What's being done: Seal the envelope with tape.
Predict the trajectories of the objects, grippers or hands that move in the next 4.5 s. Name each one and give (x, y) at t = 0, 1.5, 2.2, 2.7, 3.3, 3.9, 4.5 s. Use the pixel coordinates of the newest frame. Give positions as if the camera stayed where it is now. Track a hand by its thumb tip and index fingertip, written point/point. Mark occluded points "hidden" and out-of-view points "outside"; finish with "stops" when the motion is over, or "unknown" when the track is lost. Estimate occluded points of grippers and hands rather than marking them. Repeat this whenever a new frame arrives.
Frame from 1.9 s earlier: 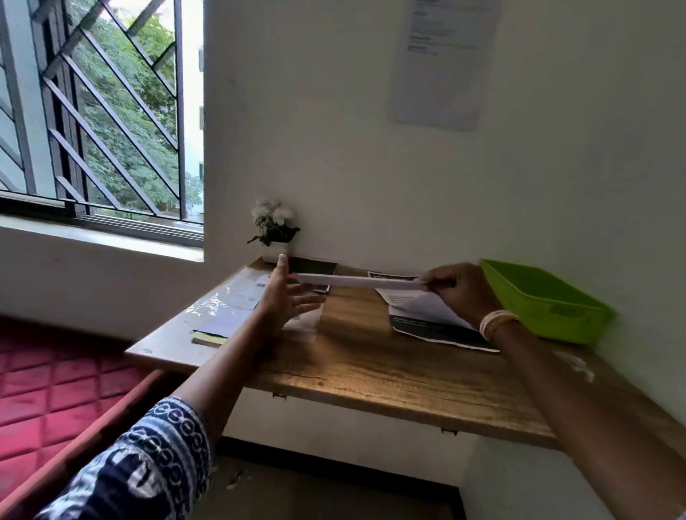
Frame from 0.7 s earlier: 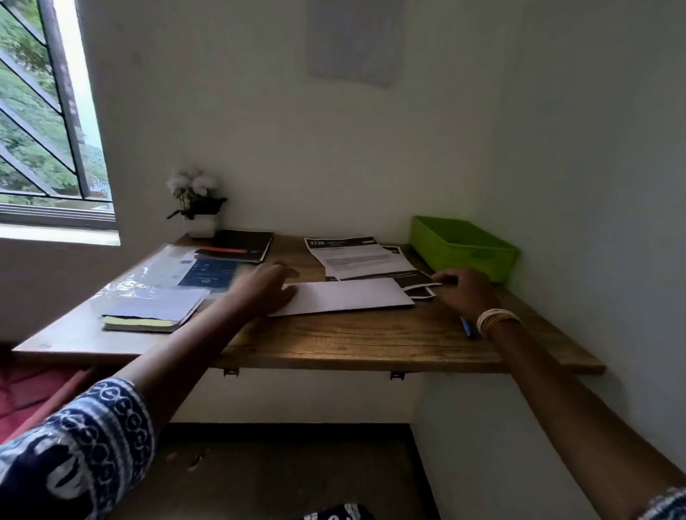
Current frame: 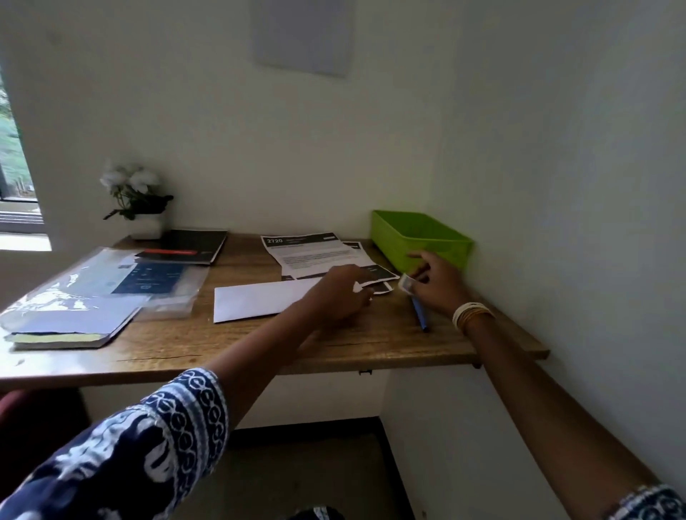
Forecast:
white envelope: (281, 298) (285, 295) (285, 295) (285, 295) (299, 295) stops
small tape roll: (407, 284) (256, 266) (254, 269) (231, 262) (231, 270) stops
small piece of tape: hidden hidden hidden (281, 254) (331, 267) (345, 274) (349, 277)
left hand: (369, 287)/(372, 272) (254, 268)/(259, 256) (250, 264)/(252, 255) (227, 250)/(228, 249) (304, 303)/(291, 272) (298, 307)/(293, 267) (297, 308)/(294, 270)
right hand: (400, 282)/(402, 255) (260, 258)/(258, 249) (260, 261)/(256, 254) (276, 253)/(282, 249) (336, 260)/(336, 266) (349, 275)/(348, 272) (349, 275)/(349, 273)

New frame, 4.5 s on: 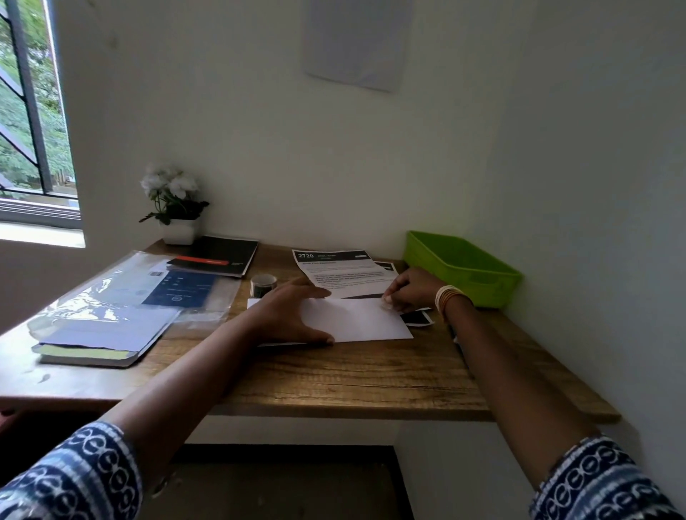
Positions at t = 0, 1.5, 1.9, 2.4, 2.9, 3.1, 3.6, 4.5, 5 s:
white envelope: (334, 319) (325, 329) (324, 328) (324, 326) (325, 326) (324, 326) (323, 324) (446, 254) (489, 246)
small piece of tape: (386, 305) (371, 303) (373, 304) (378, 302) (373, 306) (369, 306) (372, 289) (424, 202) hidden
left hand: (333, 337)/(329, 293) (356, 315)/(369, 299) (362, 311)/(369, 299) (362, 311)/(373, 299) (361, 311)/(362, 295) (364, 314)/(353, 295) (349, 290)/(333, 294) (431, 265)/(425, 271) (467, 240)/(463, 244)
right hand: (386, 302)/(386, 300) (376, 292)/(383, 293) (379, 294)/(384, 297) (384, 294)/(380, 296) (369, 305)/(372, 299) (367, 307)/(370, 301) (388, 288)/(386, 301) (453, 251)/(450, 260) (503, 254)/(506, 250)

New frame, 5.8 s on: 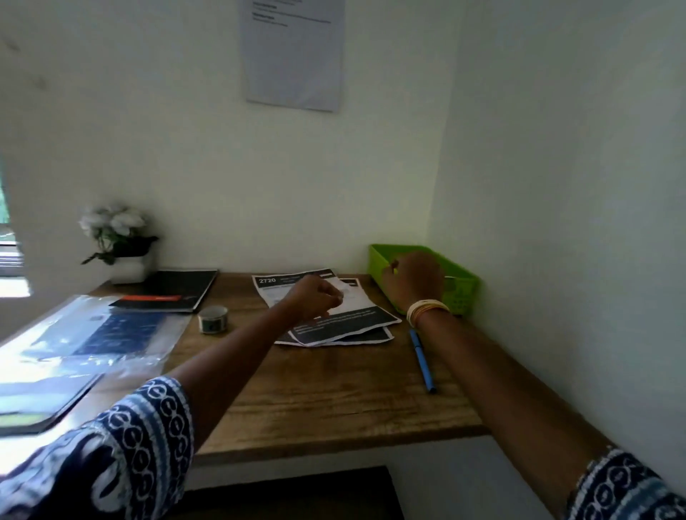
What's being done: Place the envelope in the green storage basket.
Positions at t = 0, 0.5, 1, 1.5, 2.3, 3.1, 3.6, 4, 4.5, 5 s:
printed black and white sheet: (327, 311) (312, 302) (294, 298) (268, 331) (318, 342) (323, 347) (331, 344) stops
left hand: (338, 299)/(339, 299) (261, 340)/(271, 331) (251, 327)/(260, 320) (185, 284)/(223, 301) (245, 339)/(244, 307) (242, 297)/(249, 287) (272, 324)/(274, 305) (270, 317)/(255, 296) (305, 334)/(312, 320) (302, 342)/(307, 331)
right hand: (392, 267)/(399, 274) (269, 334)/(304, 324) (313, 307)/(308, 298) (362, 340)/(336, 343) (262, 342)/(266, 342) (322, 329)/(323, 327) (302, 341)/(301, 329) (298, 338)/(298, 337) (317, 322)/(324, 340) (333, 337)/(338, 328)

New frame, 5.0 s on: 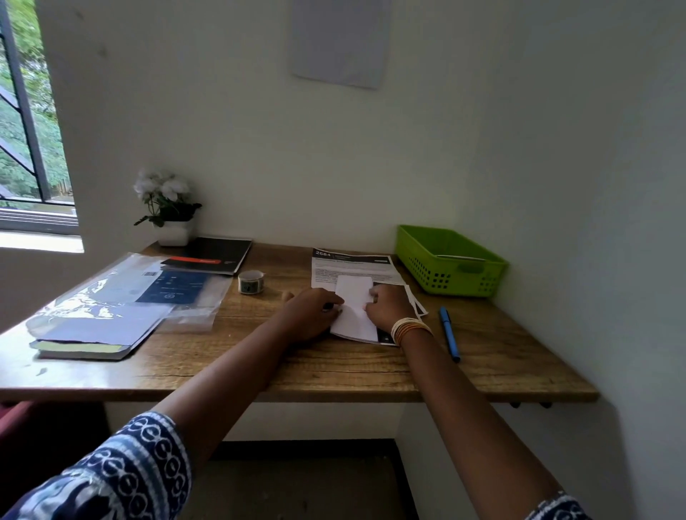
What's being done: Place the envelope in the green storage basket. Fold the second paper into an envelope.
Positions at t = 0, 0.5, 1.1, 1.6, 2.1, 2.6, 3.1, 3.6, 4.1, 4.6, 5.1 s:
printed black and white sheet: (362, 310) (363, 305) (368, 307) (355, 300) (346, 295) (361, 304) (364, 302) (359, 308) (356, 305) (368, 304) (368, 304)
left hand: (340, 307)/(344, 298) (341, 314)/(339, 297) (332, 314)/(336, 295) (302, 289)/(301, 299) (319, 287)/(310, 304) (344, 290)/(350, 292) (338, 308)/(345, 297) (338, 312)/(341, 294) (334, 315)/(324, 292) (241, 311)/(251, 284) (120, 328)/(130, 304)
right hand: (367, 306)/(371, 298) (346, 311)/(353, 295) (341, 338)/(351, 306) (331, 328)/(343, 299) (331, 314)/(325, 305) (370, 268)/(352, 290) (381, 300)/(370, 291) (340, 314)/(350, 302) (365, 315)/(381, 300) (292, 294)/(305, 286) (174, 328)/(180, 308)

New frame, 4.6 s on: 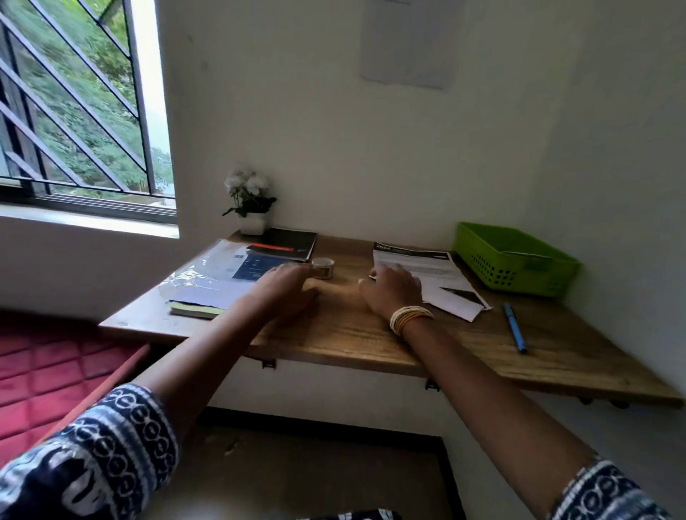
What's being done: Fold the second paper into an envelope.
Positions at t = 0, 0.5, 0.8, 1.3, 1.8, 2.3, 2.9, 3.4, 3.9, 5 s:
printed black and white sheet: (434, 297) (434, 297) (434, 297) (434, 297) (434, 297) (434, 297) (434, 297) (434, 297) (438, 295) (372, 298)
white envelope: (209, 296) (209, 296) (209, 296) (199, 284) (198, 264) (247, 222) (298, 206) (270, 279) (265, 267) (261, 258)
left hand: (317, 291)/(325, 268) (223, 298)/(229, 278) (218, 281)/(218, 273) (205, 278)/(207, 268) (188, 251)/(202, 257) (235, 246)/(228, 235) (237, 202)/(249, 192) (234, 268)/(247, 262) (307, 292)/(304, 282) (299, 281)/(304, 273)
right hand: (361, 279)/(372, 274) (265, 301)/(268, 285) (250, 296)/(254, 280) (207, 307)/(220, 288) (223, 276)/(224, 277) (297, 178)/(284, 180) (358, 203)/(348, 196) (305, 309)/(295, 294) (365, 276)/(372, 267) (355, 287)/(340, 273)

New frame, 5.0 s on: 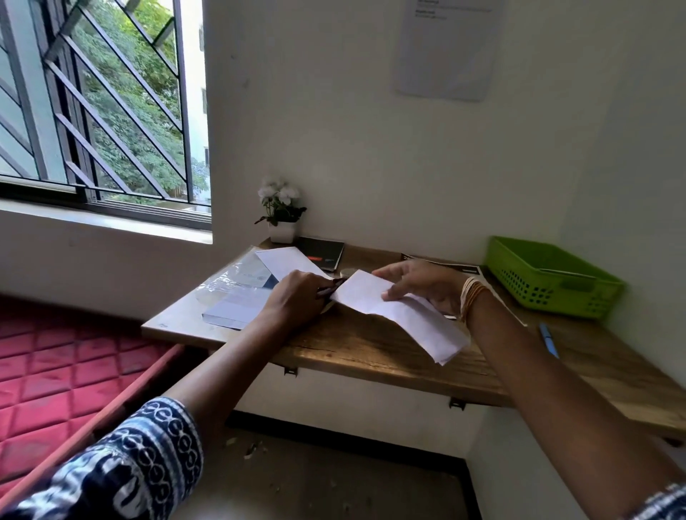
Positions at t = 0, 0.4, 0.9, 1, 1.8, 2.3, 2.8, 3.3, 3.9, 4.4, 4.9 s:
printed black and white sheet: (402, 312) (384, 321) (381, 319) (376, 314) (352, 314) (344, 308) (334, 303) hidden hidden hidden hidden
left hand: (330, 291)/(335, 283) (326, 296)/(336, 292) (334, 299)/(349, 290) (335, 298)/(348, 291) (319, 286)/(326, 271) (332, 293)/(335, 282) (331, 289)/(333, 279) (330, 292)/(334, 273) (331, 294)/(337, 271) (337, 292)/(340, 279) (335, 306)/(338, 299)
right hand: (386, 300)/(370, 285) (370, 304)/(362, 292) (368, 307)/(367, 305) (366, 303)/(367, 305) (362, 317)/(367, 319) (351, 306)/(356, 300) (347, 303)/(349, 294) (336, 299)/(337, 285) (344, 300)/(334, 291) (354, 302)/(346, 297) (351, 302)/(350, 299)

